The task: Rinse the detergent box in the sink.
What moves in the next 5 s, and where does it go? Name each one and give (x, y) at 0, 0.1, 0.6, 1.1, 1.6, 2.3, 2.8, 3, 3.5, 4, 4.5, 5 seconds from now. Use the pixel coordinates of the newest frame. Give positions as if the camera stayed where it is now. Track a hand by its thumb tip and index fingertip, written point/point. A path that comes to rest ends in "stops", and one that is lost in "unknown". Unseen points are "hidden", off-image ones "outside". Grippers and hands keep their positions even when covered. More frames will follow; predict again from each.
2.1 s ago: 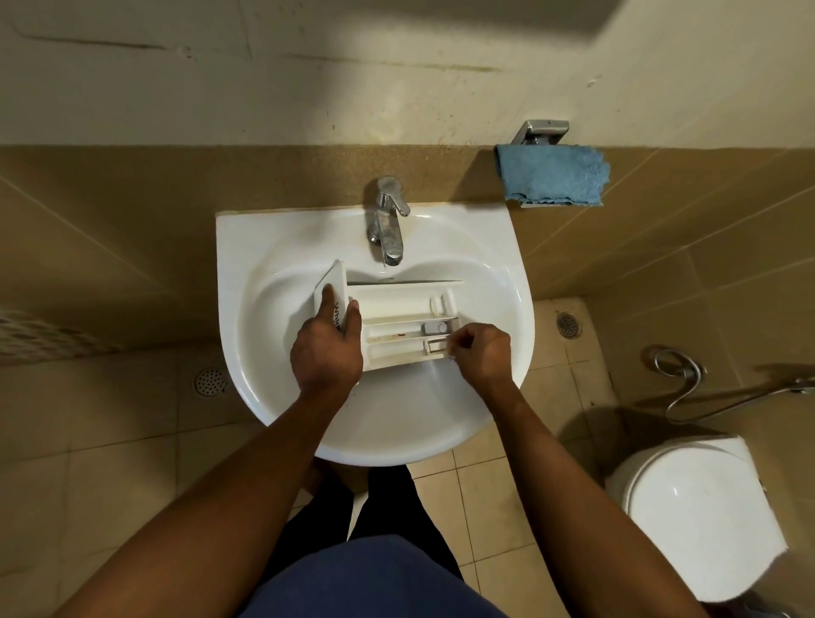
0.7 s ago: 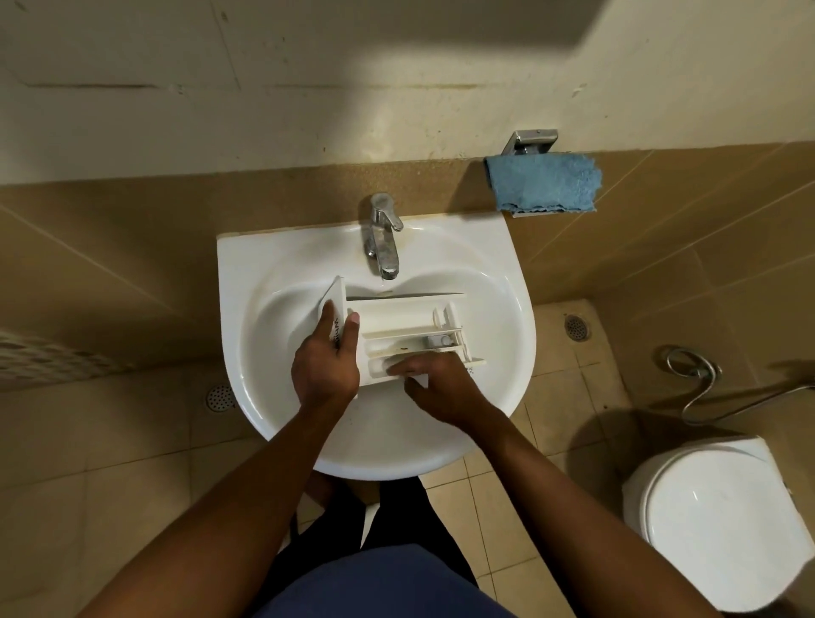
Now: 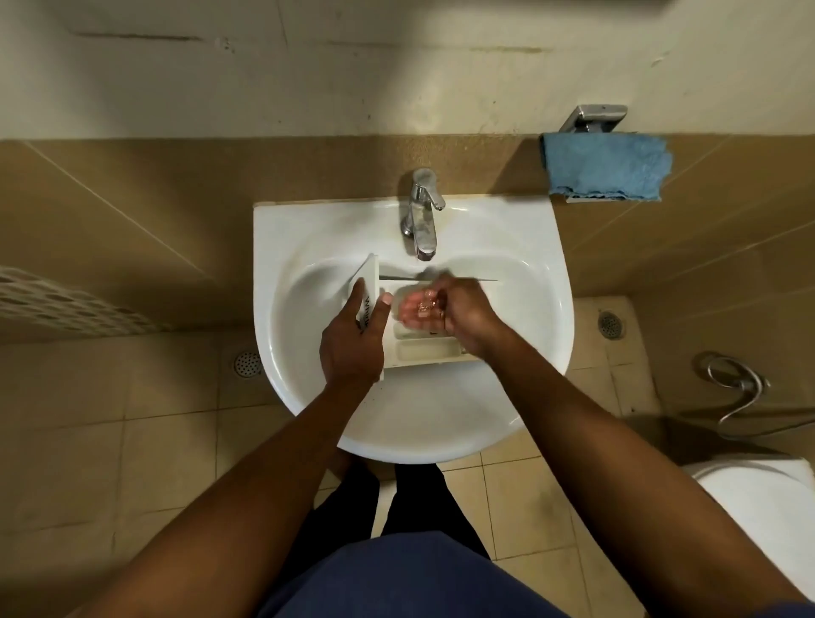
right hand: (432, 294)/(409, 303) (421, 321)/(400, 340) (424, 358)/(423, 349) (404, 362)/(405, 355) (400, 360)/(400, 359) (395, 361)/(396, 357) (423, 256)/(401, 254) (426, 257)/(403, 252) (406, 329)/(390, 347) (395, 361)/(401, 363) (416, 368)/(407, 354) (433, 245)/(407, 249)

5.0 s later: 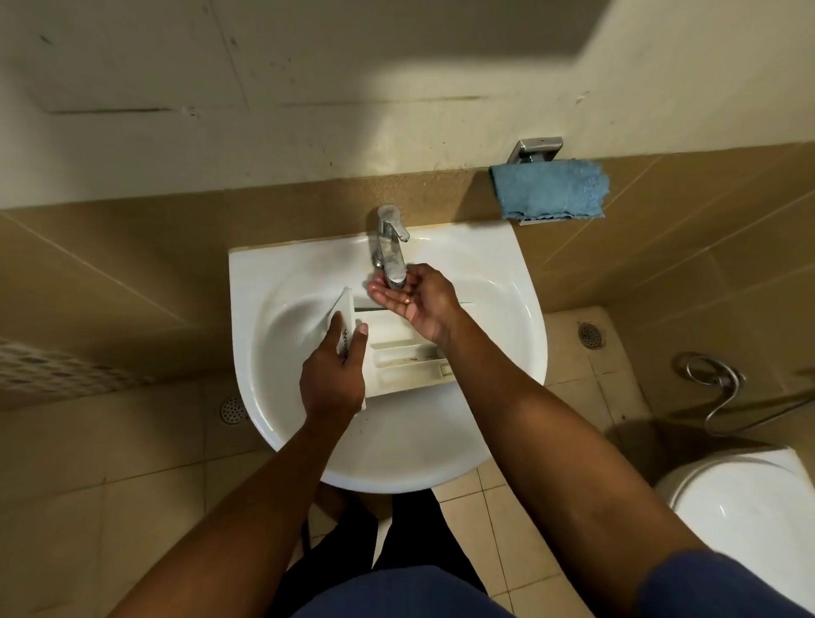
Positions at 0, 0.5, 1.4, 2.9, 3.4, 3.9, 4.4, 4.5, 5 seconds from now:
right hand: (404, 274)/(378, 280) (386, 344)/(370, 350) (407, 360)/(413, 365) (435, 361)/(427, 360) (431, 373)/(425, 365) (432, 307)/(416, 311) (394, 270)/(367, 289) (403, 296)/(383, 315) (418, 361)/(429, 364)

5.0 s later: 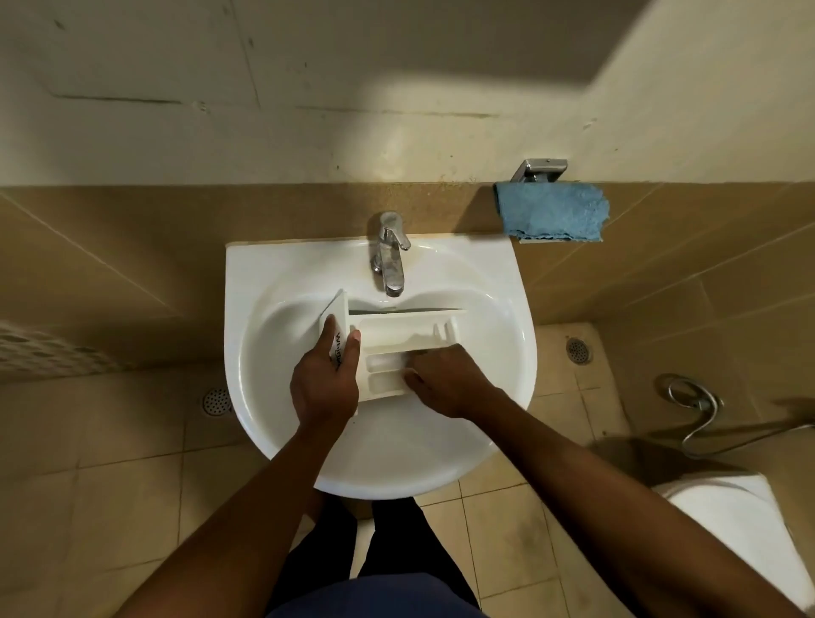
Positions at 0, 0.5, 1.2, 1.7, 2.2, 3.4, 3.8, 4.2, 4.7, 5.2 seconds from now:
left hand: (350, 331)/(326, 316) (351, 331)/(329, 321) (353, 334)/(344, 361) (355, 396)/(346, 362) (331, 420)/(336, 375) (349, 336)/(334, 344) (350, 319)/(334, 342) stops
right hand: (409, 368)/(420, 372) (396, 375)/(399, 378) (474, 328)/(476, 332) (463, 332)/(465, 325) (474, 345)/(467, 340) (465, 313)/(471, 322) (394, 271)/(366, 278) (401, 293)/(376, 311) (403, 367)/(414, 377) (398, 365)/(416, 380)

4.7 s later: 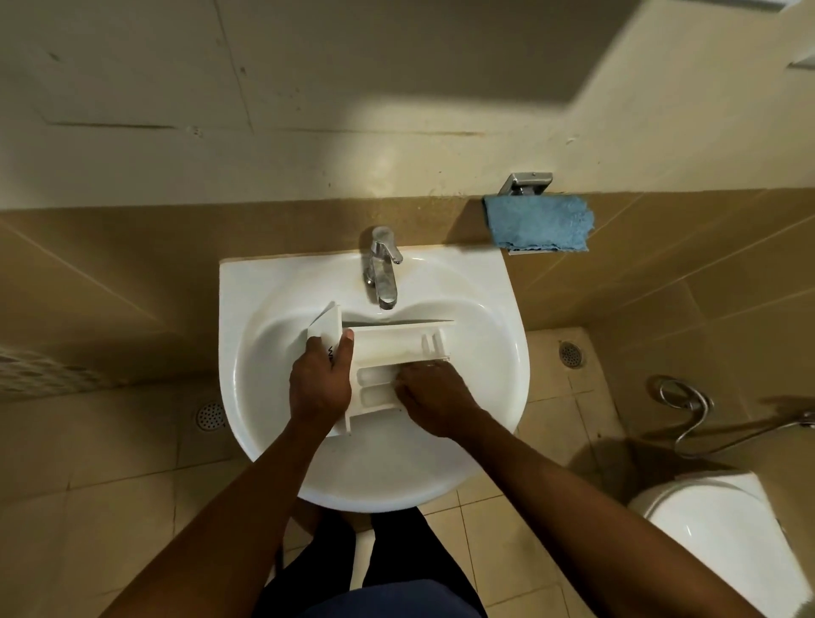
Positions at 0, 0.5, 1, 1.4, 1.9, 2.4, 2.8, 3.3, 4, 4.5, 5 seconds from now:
white plastic detergent drawer: (383, 367) (388, 369) (394, 384) (397, 360) (393, 364) (394, 364) (386, 367) (386, 378) (382, 384) (382, 384) (388, 379)
left hand: (343, 330)/(331, 355) (346, 329)/(335, 359) (346, 359)/(335, 366) (346, 396)/(336, 356) (347, 378)/(337, 384) (318, 336)/(340, 363) (337, 369)/(346, 369) (332, 385)/(340, 395) (330, 383)/(339, 390) (332, 392)/(339, 398) (322, 410)/(340, 389)
right hand: (398, 379)/(409, 388) (393, 377)/(411, 391) (481, 322)/(474, 344) (453, 337)/(460, 342) (455, 348)/(457, 332) (458, 348)/(462, 336) (397, 316)/(391, 304) (424, 252)/(416, 254) (398, 260)/(395, 263) (448, 295)/(439, 303) (452, 339)/(460, 345)

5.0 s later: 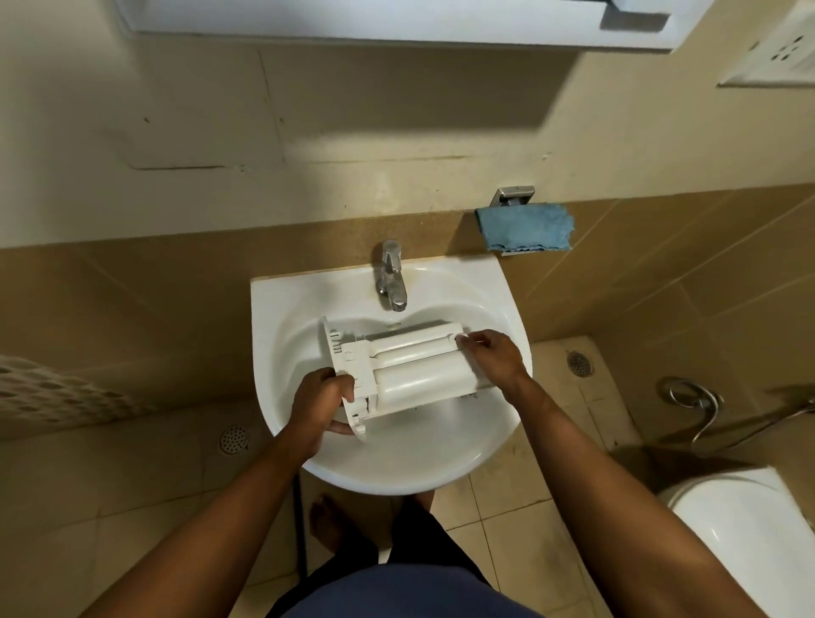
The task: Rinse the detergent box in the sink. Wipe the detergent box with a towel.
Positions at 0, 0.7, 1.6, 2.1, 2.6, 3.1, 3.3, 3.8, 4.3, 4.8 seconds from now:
left hand: (347, 400)/(362, 382) (336, 383)/(346, 377) (280, 336)/(324, 375) (314, 334)/(337, 383) (370, 396)/(358, 399) (383, 393)/(355, 398) (383, 354)/(340, 351) (425, 311)/(412, 304) (431, 295)/(420, 289) (535, 246)/(492, 218)
right hand: (458, 336)/(466, 343) (445, 354)/(456, 375) (458, 389)/(466, 355) (460, 376)/(471, 340) (490, 376)/(466, 357) (461, 342)/(463, 334) (451, 352)/(443, 343) (497, 310)/(489, 303) (496, 264)/(495, 233) (547, 166)/(543, 173)

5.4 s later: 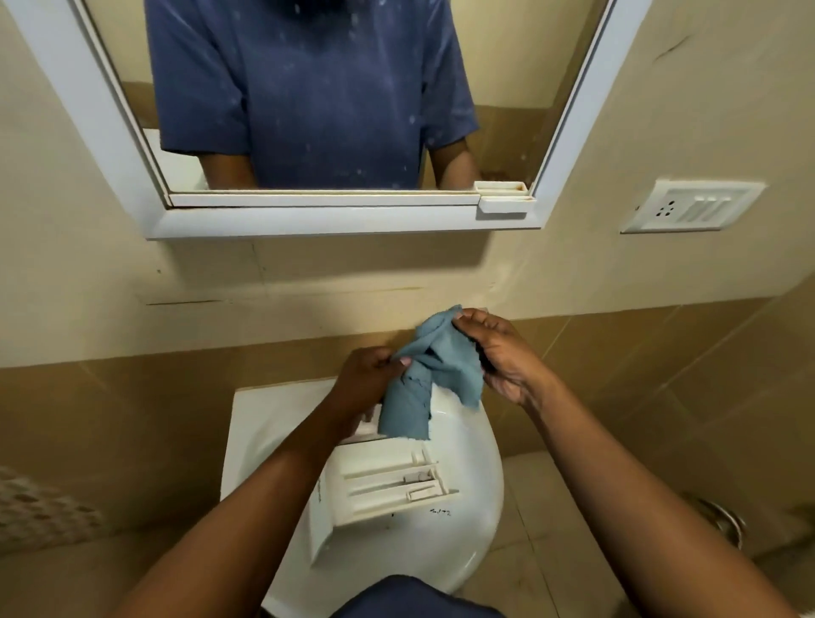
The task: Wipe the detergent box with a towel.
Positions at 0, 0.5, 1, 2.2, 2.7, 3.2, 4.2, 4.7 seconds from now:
white plastic detergent drawer: (376, 483) (376, 483) (371, 482) (378, 479) (368, 469) stops
blue cloth towel: (432, 371) (387, 401) (421, 444) (326, 467) (303, 464) (295, 475) (309, 530) (331, 460)
left hand: (407, 358)/(410, 368) (367, 386)/(377, 374) (326, 455)/(315, 471) (314, 505)/(307, 461) (298, 510)/(294, 465) (290, 516)/(286, 469) (290, 498)/(294, 472) (306, 493)/(303, 489)
right hand: (452, 321)/(442, 320) (395, 405)/(396, 393) (436, 421)/(416, 421) (324, 463)/(320, 450) (295, 458)/(301, 445) (293, 467)/(288, 457) (299, 527)/(300, 518) (328, 458)/(328, 436)

